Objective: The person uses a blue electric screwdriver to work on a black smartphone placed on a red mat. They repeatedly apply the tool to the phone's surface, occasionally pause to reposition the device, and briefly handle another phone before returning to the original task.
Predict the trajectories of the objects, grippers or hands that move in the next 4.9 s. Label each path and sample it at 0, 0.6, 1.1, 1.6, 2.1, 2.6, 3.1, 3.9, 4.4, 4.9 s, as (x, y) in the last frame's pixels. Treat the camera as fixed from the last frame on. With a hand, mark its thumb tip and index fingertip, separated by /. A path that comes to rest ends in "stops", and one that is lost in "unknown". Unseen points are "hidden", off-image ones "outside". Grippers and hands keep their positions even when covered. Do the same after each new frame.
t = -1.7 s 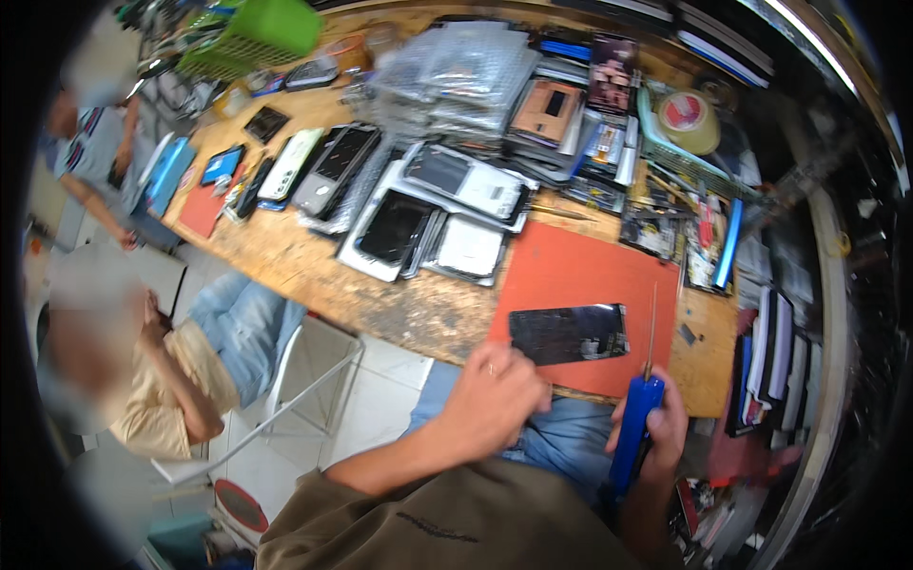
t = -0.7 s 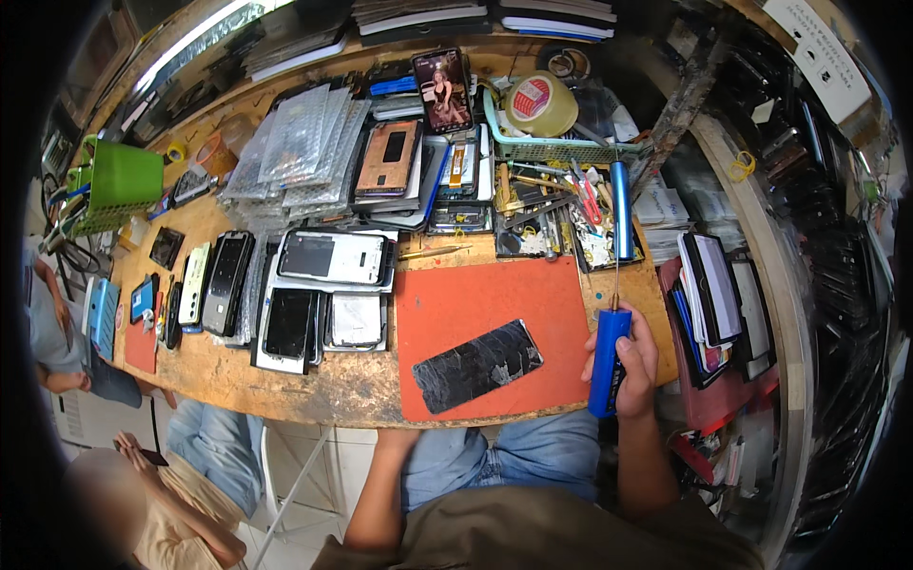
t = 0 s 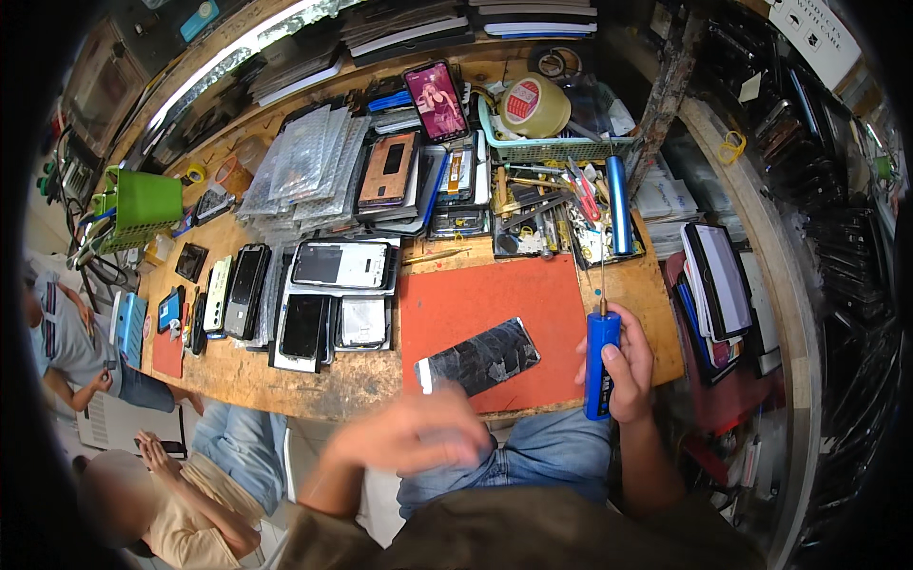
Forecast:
blue electric screwdriver: (601, 362) (599, 357) (597, 356) (609, 350) (611, 354) (600, 357) (600, 357) (600, 357) (594, 279) (580, 271)
cracked black smartphone screen: (478, 361) (478, 361) (478, 361) (478, 361) (478, 361) (491, 372) (416, 354) (463, 365) (465, 364) (478, 371)
left hand: (474, 431)/(476, 426) (416, 90)/(417, 63) (412, 91)/(415, 61) (185, 155)/(193, 127) (478, 343)/(472, 318) (489, 404)/(493, 346) (405, 394)/(397, 332) (424, 388)/(419, 364) (439, 384)/(433, 361) (475, 404)/(449, 357)
right hand: (606, 348)/(605, 304) (602, 340)/(599, 302) (602, 339)/(599, 299) (623, 323)/(619, 286) (624, 327)/(624, 288) (606, 336)/(606, 297) unknown

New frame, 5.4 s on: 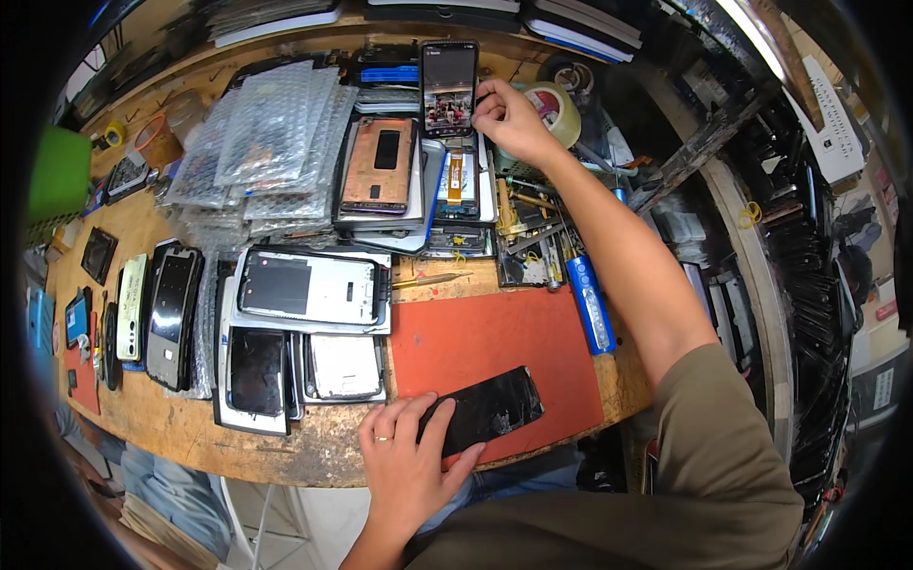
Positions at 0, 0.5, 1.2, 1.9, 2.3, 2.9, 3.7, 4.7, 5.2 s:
right hand: (473, 119)/(474, 99) (459, 103)/(466, 98) (457, 106)/(462, 91) (456, 111)/(462, 94) (456, 105)/(462, 94) (456, 109)/(463, 94) (456, 118)/(463, 97) (457, 122)/(463, 96) (454, 112)/(464, 96)

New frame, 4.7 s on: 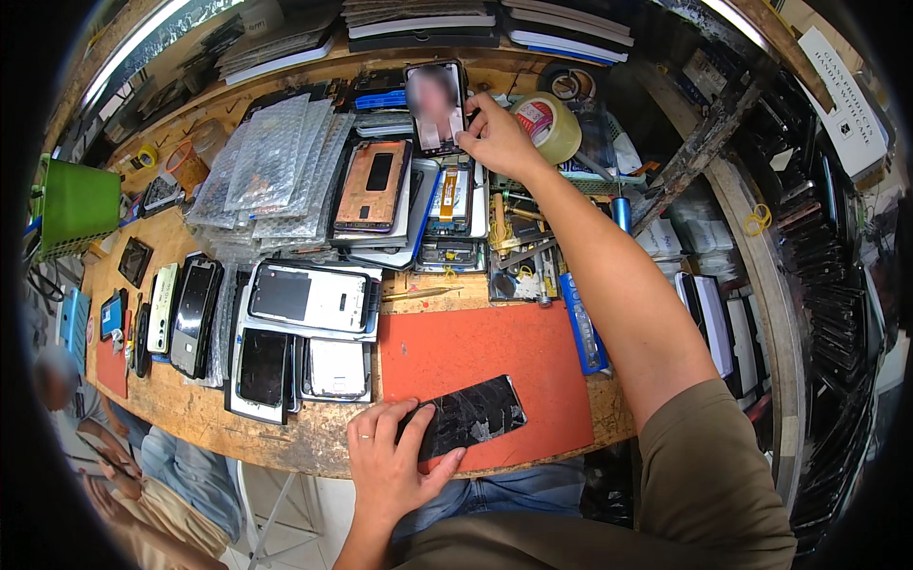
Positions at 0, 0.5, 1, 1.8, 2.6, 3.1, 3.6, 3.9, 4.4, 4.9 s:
blue electric screwdriver: (583, 322) (583, 322) (583, 322) (583, 322) (583, 322) (615, 310) (552, 511) (527, 525) stops
right hand: (459, 139)/(466, 112) (455, 129)/(466, 112) (458, 125)/(468, 111) (457, 138)/(465, 111) (511, 211)/(523, 185) (594, 282)/(614, 254) (546, 501)/(530, 458) (522, 514)/(501, 481) (529, 513)/(505, 483) (530, 519)/(505, 491)

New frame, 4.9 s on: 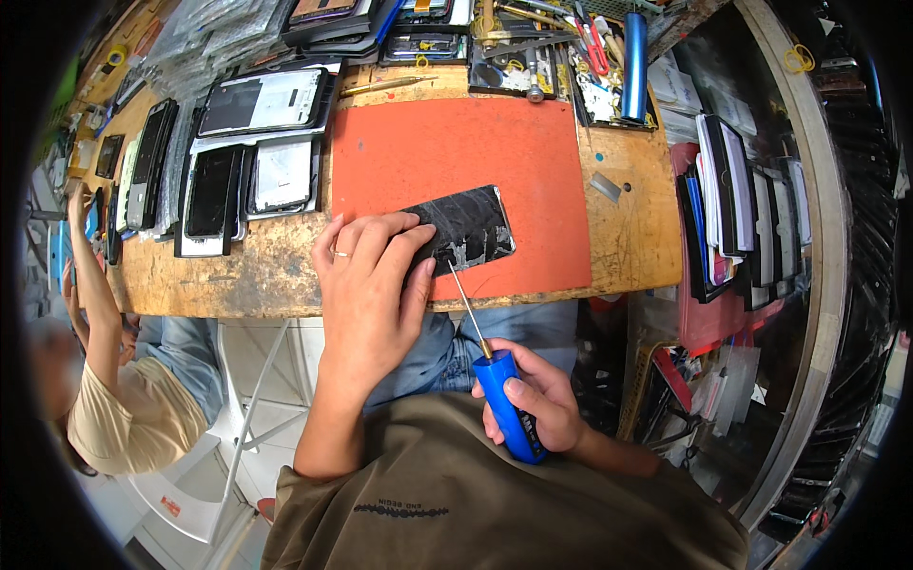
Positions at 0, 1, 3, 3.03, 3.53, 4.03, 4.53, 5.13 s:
blue electric screwdriver: (508, 402) (519, 398) (539, 392) stops
cracked black smartphone screen: (448, 232) (445, 233) (429, 243) (429, 244) (429, 237) stops
left hand: (422, 266)/(424, 233) (421, 270)/(423, 236) (471, 308)/(456, 303) stops
right hand: (507, 383)/(481, 344) (518, 380)/(492, 340) (543, 372)/(504, 335) (543, 372)/(504, 335) (544, 368)/(504, 332) (546, 369)/(506, 331) (545, 370)/(509, 331) (549, 371)/(515, 329)

